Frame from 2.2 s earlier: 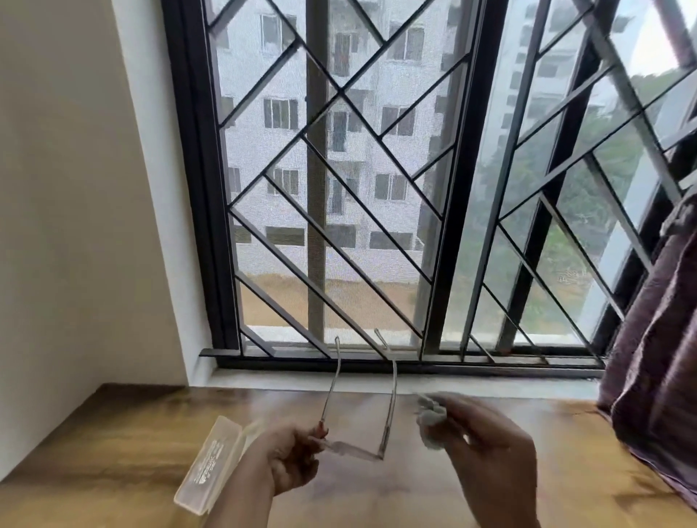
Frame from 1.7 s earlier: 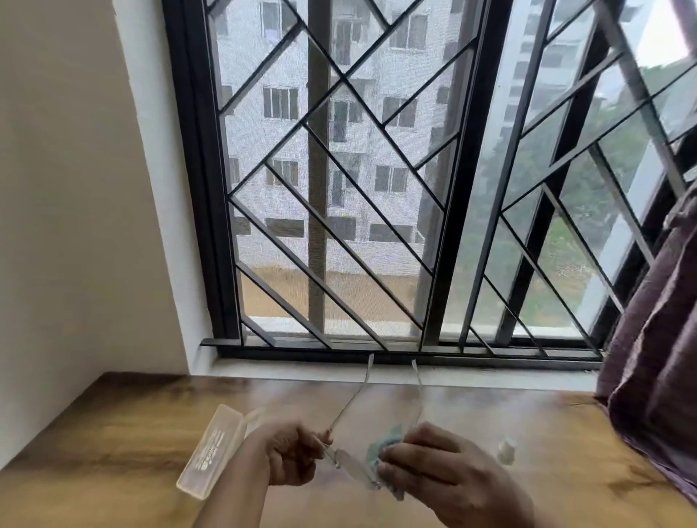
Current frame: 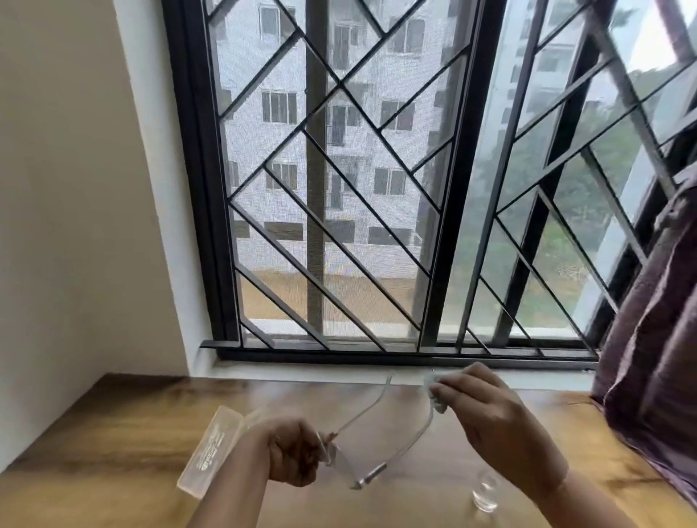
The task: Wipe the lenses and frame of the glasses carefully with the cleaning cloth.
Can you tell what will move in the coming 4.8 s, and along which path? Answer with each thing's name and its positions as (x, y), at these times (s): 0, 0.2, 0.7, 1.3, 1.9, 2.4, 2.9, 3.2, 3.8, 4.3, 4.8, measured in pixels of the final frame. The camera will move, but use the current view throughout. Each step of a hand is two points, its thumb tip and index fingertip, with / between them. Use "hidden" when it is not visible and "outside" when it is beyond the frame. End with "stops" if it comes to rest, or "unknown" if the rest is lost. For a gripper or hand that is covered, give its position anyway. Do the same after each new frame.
clear-framed eyeglasses: (354, 459) (363, 431) (347, 378) (355, 364) (356, 363) (368, 336) (376, 353) (376, 356) (375, 361) (374, 368) (376, 373)
light green cleaning cloth: (436, 392) (461, 360) (443, 409) hidden hidden (462, 502) stops
left hand: (318, 452)/(327, 451) (320, 434)/(329, 425) (309, 372)/(300, 360) (308, 355)/(301, 346) (309, 353)/(303, 342) (323, 333)/(321, 321) (325, 347)/(331, 331) (325, 351)/(332, 335) (330, 353)/(331, 338) (330, 366)/(337, 359) (332, 371)/(343, 361)
right hand: (446, 385)/(436, 393) (466, 367)/(460, 354) (442, 412)/(432, 407) outside (431, 480)/(435, 446) (420, 327)/(418, 310) (426, 349)/(422, 338) (419, 351)/(406, 340) (417, 358)/(410, 346) (411, 370)/(409, 362) (410, 374)/(411, 366)

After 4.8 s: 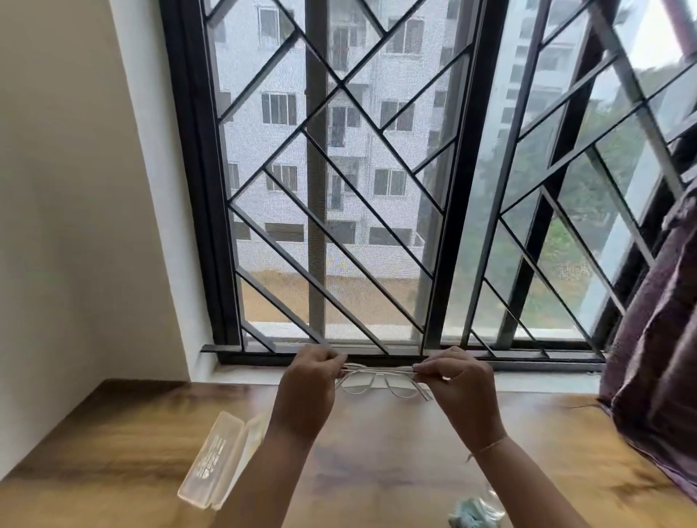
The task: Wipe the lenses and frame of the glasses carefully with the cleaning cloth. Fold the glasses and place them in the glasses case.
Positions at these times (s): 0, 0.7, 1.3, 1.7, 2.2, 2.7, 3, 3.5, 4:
clear-framed eyeglasses: (380, 379) (390, 379) (368, 357) (371, 363) (376, 375) (373, 472) (368, 500) (369, 507) (369, 506)
left hand: (335, 377)/(346, 367) (374, 369)/(373, 368) (364, 358)/(367, 349) (367, 364)/(371, 355) (343, 383)/(349, 363) (314, 495)/(338, 477) (316, 504)/(328, 510) (322, 497)/(324, 510) (318, 473)/(327, 486)
right hand: (415, 380)/(415, 372) (407, 377)/(407, 381) (428, 355)/(420, 328) (424, 369)/(416, 343) (430, 380)/(423, 365) (431, 485)/(410, 473) (420, 504)/(400, 491) (410, 514)/(400, 497) (408, 491)/(395, 475)

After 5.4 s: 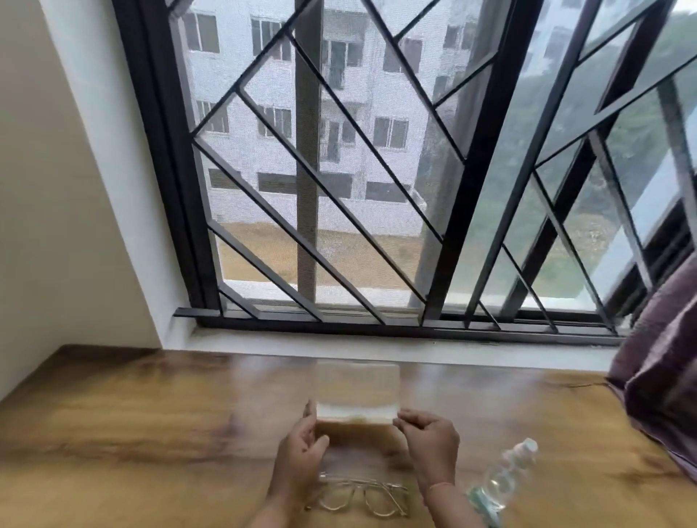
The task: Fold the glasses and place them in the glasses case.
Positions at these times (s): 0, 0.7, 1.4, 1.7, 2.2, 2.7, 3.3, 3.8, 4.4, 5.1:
clear-framed eyeglasses: (358, 495) (358, 495) (358, 494) (359, 492) (363, 422) stops
translucent plastic glasses case: (357, 394) (362, 409) (360, 409) (360, 410) (362, 410) (363, 410) (362, 406) (362, 403) (363, 404) (367, 419)
left hand: (324, 442)/(314, 403) (321, 429)/(312, 413) (322, 436)/(310, 417) (321, 439)/(313, 418) (319, 438)/(314, 420) (321, 433)/(317, 415) (320, 425)/(316, 412) (323, 420)/(317, 415) (319, 423)/(317, 414) (288, 433)/(291, 430)
right hand: (393, 423)/(395, 414) (398, 445)/(396, 437) (407, 496)/(392, 476) (410, 500)/(393, 469) (414, 421)/(400, 413) (402, 421)/(396, 411) (402, 428)/(397, 408) (401, 423)/(398, 409) (402, 425)/(397, 411) (453, 525)/(451, 496)

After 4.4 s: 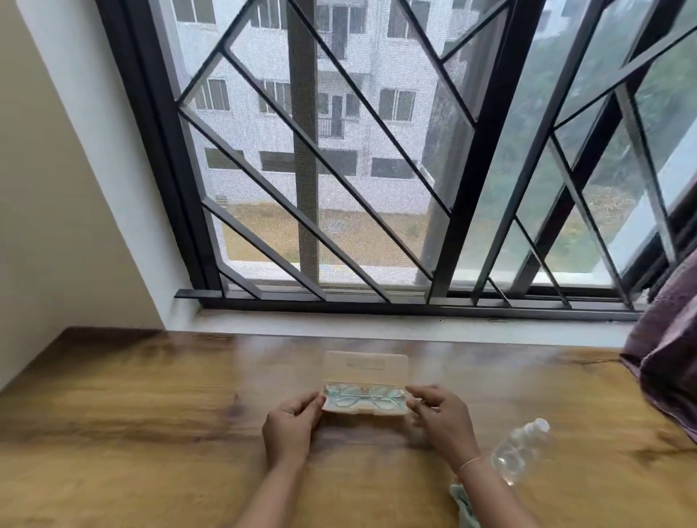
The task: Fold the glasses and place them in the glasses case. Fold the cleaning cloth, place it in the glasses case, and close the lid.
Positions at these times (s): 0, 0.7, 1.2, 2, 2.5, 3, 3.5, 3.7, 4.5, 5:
light green cleaning cloth: (463, 505) (463, 505) (447, 488) (406, 439) (400, 446) (407, 438) (420, 480) (420, 463) (427, 480) (428, 453)
translucent plastic glasses case: (366, 384) (369, 402) stops
left hand: (324, 402)/(321, 394) (293, 412)/(295, 409) (366, 482)/(364, 498) (406, 415)/(404, 393) (384, 435)/(393, 362) (349, 416)/(351, 391) (372, 497)/(408, 438) (376, 492)/(412, 454) (435, 445)/(431, 420) (407, 431)/(416, 430)
right hand: (408, 403)/(403, 389) (459, 501)/(458, 473) (445, 475)/(442, 474) (422, 446)/(407, 428) (417, 454)/(407, 433) (453, 432)/(453, 420) (440, 424)/(441, 418) (445, 426)/(442, 413) (423, 431)/(417, 433) (418, 424)/(413, 421)

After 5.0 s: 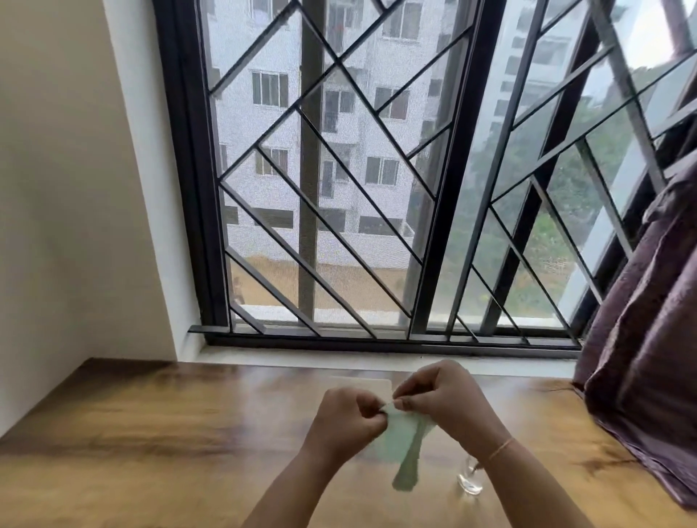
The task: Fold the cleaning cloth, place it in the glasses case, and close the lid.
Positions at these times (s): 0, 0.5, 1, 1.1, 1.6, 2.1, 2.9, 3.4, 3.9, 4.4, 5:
light green cleaning cloth: (404, 439) (397, 413) (385, 411) (383, 406) (383, 437) (377, 437) (399, 439) (391, 398) (394, 401) (382, 407) (387, 423)
left hand: (387, 417)/(394, 417) (342, 399)/(345, 395) (340, 380)/(337, 376) (339, 378)/(338, 370) (373, 393)/(368, 368) (383, 363)/(384, 375) (390, 417)/(393, 411) (374, 368)/(380, 367) (381, 339)/(385, 352) (362, 341)/(366, 357) (357, 414)/(369, 386)
right hand: (394, 406)/(390, 402) (432, 394)/(426, 387) (434, 384)/(438, 380) (433, 381)/(433, 374) (387, 390)/(383, 365) (390, 384)/(390, 332) (406, 389)/(390, 346) (423, 375)/(405, 345) (423, 357)/(414, 335) (402, 416)/(414, 347) (405, 415)/(401, 394)

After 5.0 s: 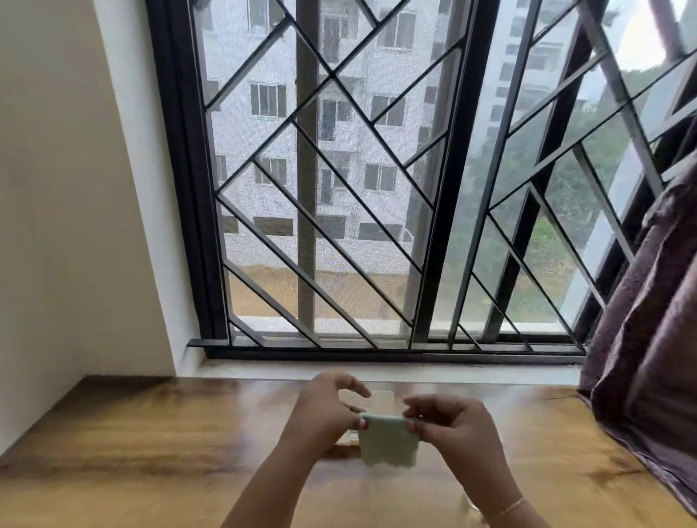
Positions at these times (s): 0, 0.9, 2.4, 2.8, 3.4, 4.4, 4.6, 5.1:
light green cleaning cloth: (389, 440) (390, 422) (383, 447) (376, 447) (390, 420) (351, 414) (341, 418) (349, 417)
left hand: (359, 431)/(371, 401) (370, 398)/(374, 402) (362, 448)/(357, 442) (358, 442)/(357, 440) (373, 487)/(358, 450) (350, 448)/(341, 448) stops
right hand: (408, 431)/(403, 409) (403, 410)/(405, 414) (399, 448)/(397, 453) (377, 456)/(381, 446) (392, 419)/(395, 417) (351, 410)/(353, 407) (343, 415)/(344, 410) (356, 415)/(360, 407)

